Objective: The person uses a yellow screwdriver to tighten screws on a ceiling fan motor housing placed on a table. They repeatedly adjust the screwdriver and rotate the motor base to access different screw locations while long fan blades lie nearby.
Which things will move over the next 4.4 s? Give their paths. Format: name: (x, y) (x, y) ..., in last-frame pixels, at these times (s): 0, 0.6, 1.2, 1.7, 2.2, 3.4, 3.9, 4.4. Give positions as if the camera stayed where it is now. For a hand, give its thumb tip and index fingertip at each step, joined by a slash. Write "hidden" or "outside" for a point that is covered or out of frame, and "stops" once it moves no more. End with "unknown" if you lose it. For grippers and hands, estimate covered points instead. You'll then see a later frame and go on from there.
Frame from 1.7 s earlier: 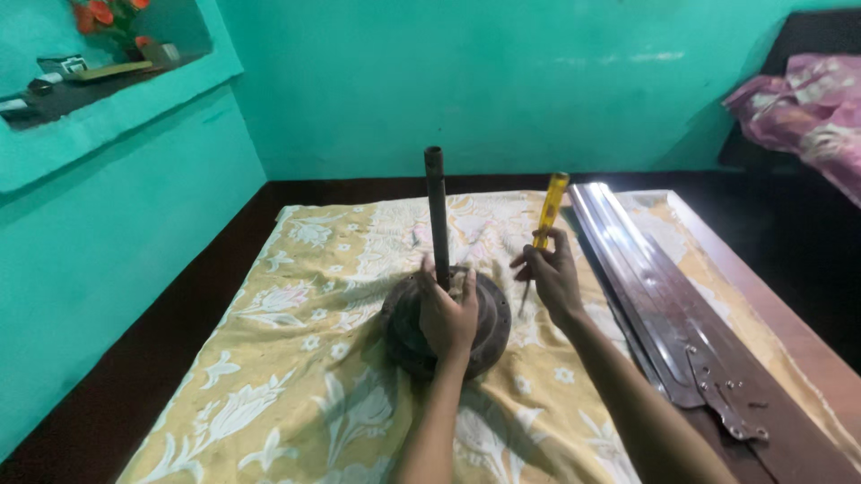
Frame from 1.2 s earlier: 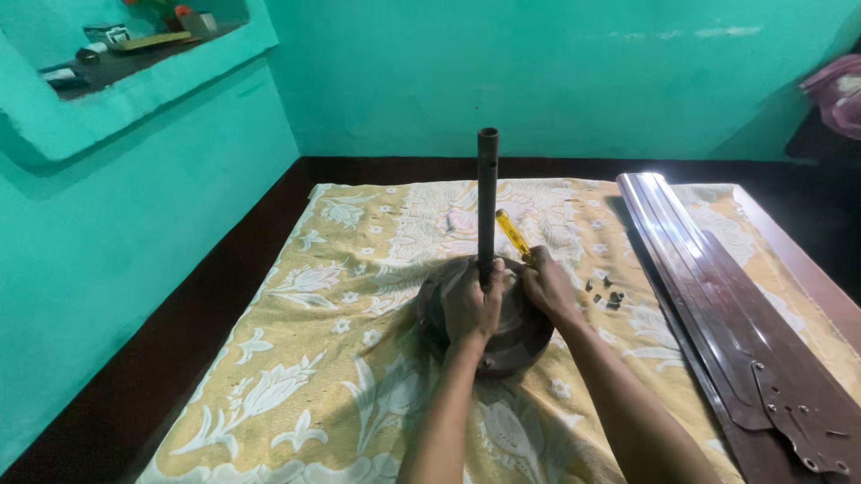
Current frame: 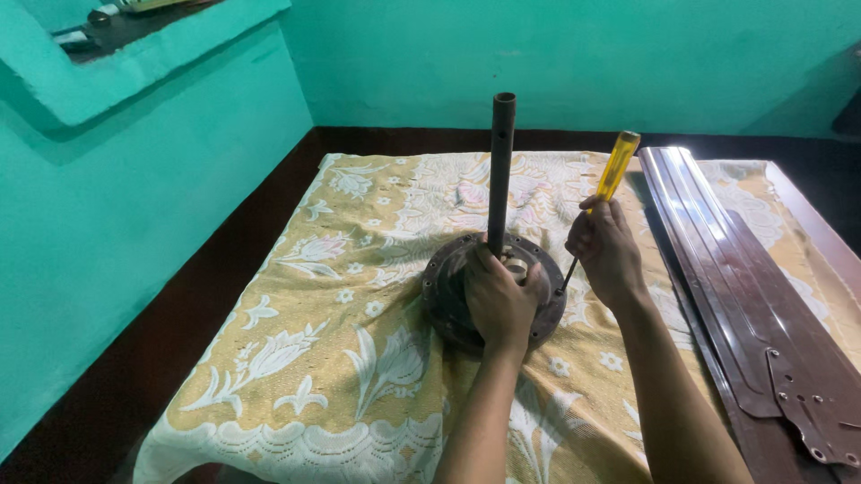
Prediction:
yellow-handled screwdriver: (603, 195) (578, 201) (557, 208) (584, 199) (506, 233) (582, 180) (619, 201) (612, 207)
left hand: (539, 263)/(482, 238) (541, 258)/(482, 234) (536, 265)/(481, 235) (535, 262)/(477, 239) (532, 262)/(476, 236) (520, 264)/(482, 233) stops
right hand: (603, 204)/(588, 209) (576, 207)/(558, 211) (559, 222)/(563, 185) (580, 212)/(616, 145) (542, 261)/(533, 250) (576, 186)/(602, 157) (610, 217)/(622, 186) (597, 218)/(618, 187)

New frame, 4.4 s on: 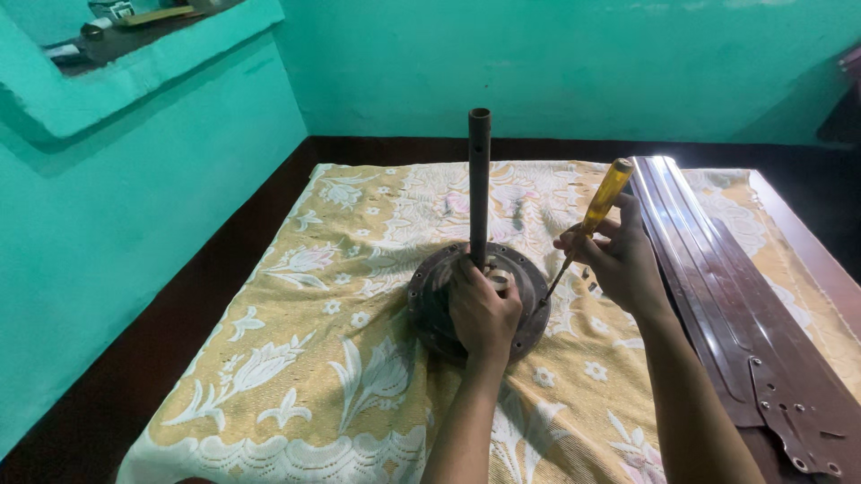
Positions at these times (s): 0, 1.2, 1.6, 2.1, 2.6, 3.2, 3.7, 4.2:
yellow-handled screwdriver: (593, 219) (581, 221) (576, 221) (581, 218) (581, 219) (582, 213) (568, 232) (596, 190)
left hand: (505, 277)/(462, 247) (503, 279)/(463, 247) (504, 279)/(463, 247) (500, 279)/(463, 249) (503, 278)/(463, 247) (550, 248)/(494, 201) (596, 186)/(608, 159) (610, 193)/(612, 146)
right hand: (579, 230)/(599, 200) (561, 233)/(593, 202) (563, 234)/(590, 201) (562, 232)/(596, 200) (562, 232)/(597, 203) (564, 236)/(593, 206) (548, 242)/(578, 209) (558, 242)/(569, 247)

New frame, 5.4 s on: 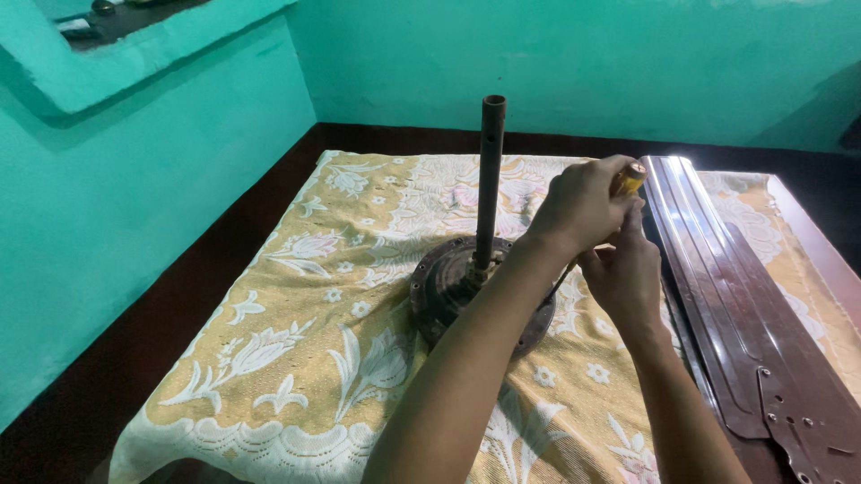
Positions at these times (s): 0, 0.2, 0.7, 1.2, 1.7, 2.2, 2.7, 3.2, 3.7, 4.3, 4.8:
yellow-handled screwdriver: (619, 192) (622, 192) (619, 200) (579, 216) (584, 212) (579, 211) (583, 214) (585, 211) (576, 213) (568, 216) (580, 215)
left hand: (639, 199)/(632, 159) (641, 202)/(627, 168) (630, 208)/(598, 194) (511, 257)/(483, 252) (527, 262)/(485, 248) (525, 262)/(485, 252) (523, 262)/(479, 251) stops
right hand: (581, 241)/(631, 198) (579, 240)/(608, 204) (593, 218)/(676, 165) (569, 186)/(602, 153) (574, 176)/(608, 157) (562, 170)/(594, 152) (574, 177)/(612, 167) (581, 169)/(607, 157) (552, 173)/(594, 159) (563, 167)/(580, 146) (570, 162)/(598, 145)

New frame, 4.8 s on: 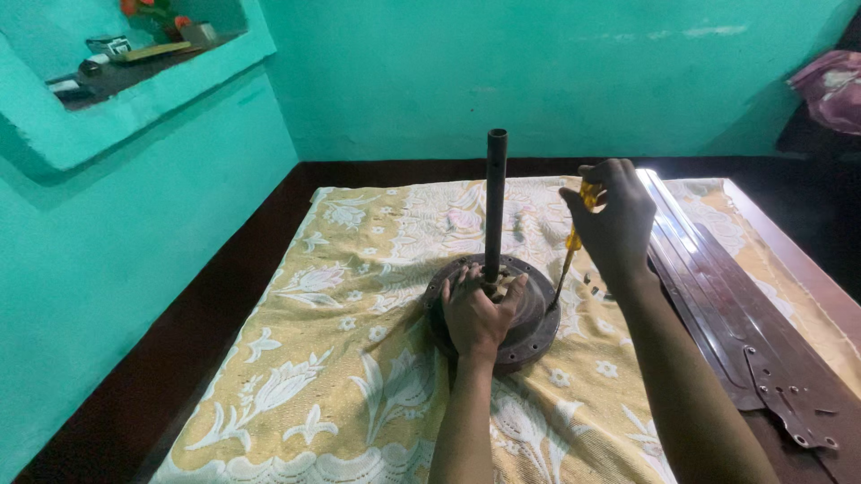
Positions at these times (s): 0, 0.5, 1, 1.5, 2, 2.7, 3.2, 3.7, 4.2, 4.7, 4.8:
right hand: (563, 186)/(585, 169) (576, 192)/(592, 169) (566, 204)/(597, 186) (559, 198)/(569, 176) (556, 201)/(578, 180) (579, 189)/(600, 191) (570, 193)/(580, 176) (560, 196)/(579, 183) (564, 204)/(578, 175) (564, 198)/(579, 172) (576, 197)/(582, 166)

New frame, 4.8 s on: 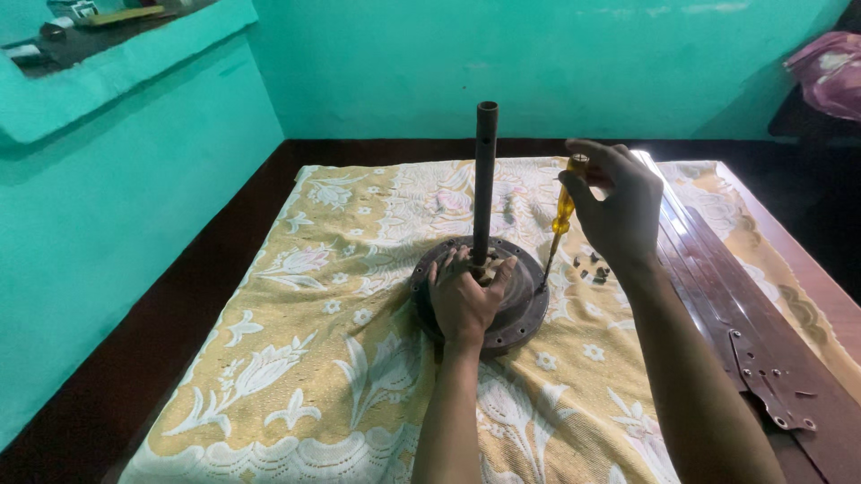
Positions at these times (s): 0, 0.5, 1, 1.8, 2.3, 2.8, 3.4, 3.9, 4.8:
yellow-handled screwdriver: (564, 212) (594, 213) (641, 294) (671, 288) (583, 302) (602, 335) (596, 309) (593, 280) (587, 211)
left hand: (514, 261)/(475, 258) (515, 262)/(470, 256) (514, 263)/(465, 253) (503, 258)/(470, 252) (445, 254)/(428, 242) (435, 260)/(424, 244) (464, 264)/(445, 268) (493, 245)/(468, 214) (496, 264)/(459, 242)
right hand: (565, 176)/(571, 144) (586, 190)/(604, 158) (536, 286)/(539, 285) (595, 250)/(598, 246) (515, 255)/(516, 232) (530, 283)/(533, 276) (527, 263)/(530, 258) (520, 315)/(527, 294) (589, 184)/(593, 168)

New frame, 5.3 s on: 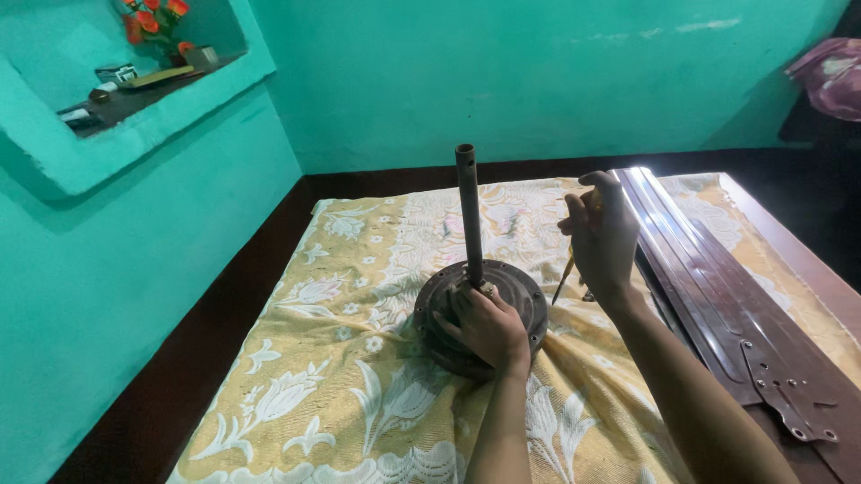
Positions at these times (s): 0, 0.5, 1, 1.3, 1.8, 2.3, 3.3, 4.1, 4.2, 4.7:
yellow-handled screwdriver: (574, 247) (567, 234) (564, 235) (563, 235) (561, 233) (558, 235) (551, 230) (548, 241) (557, 246) (541, 230)
right hand: (570, 200)/(583, 182) (569, 203)/(588, 172) (555, 207)/(580, 176) (554, 206)/(579, 176) (550, 208)/(576, 176) (544, 207)/(569, 175) (540, 185)/(562, 174) (527, 198)/(555, 180) (539, 205)/(569, 178) (528, 192)/(540, 191)

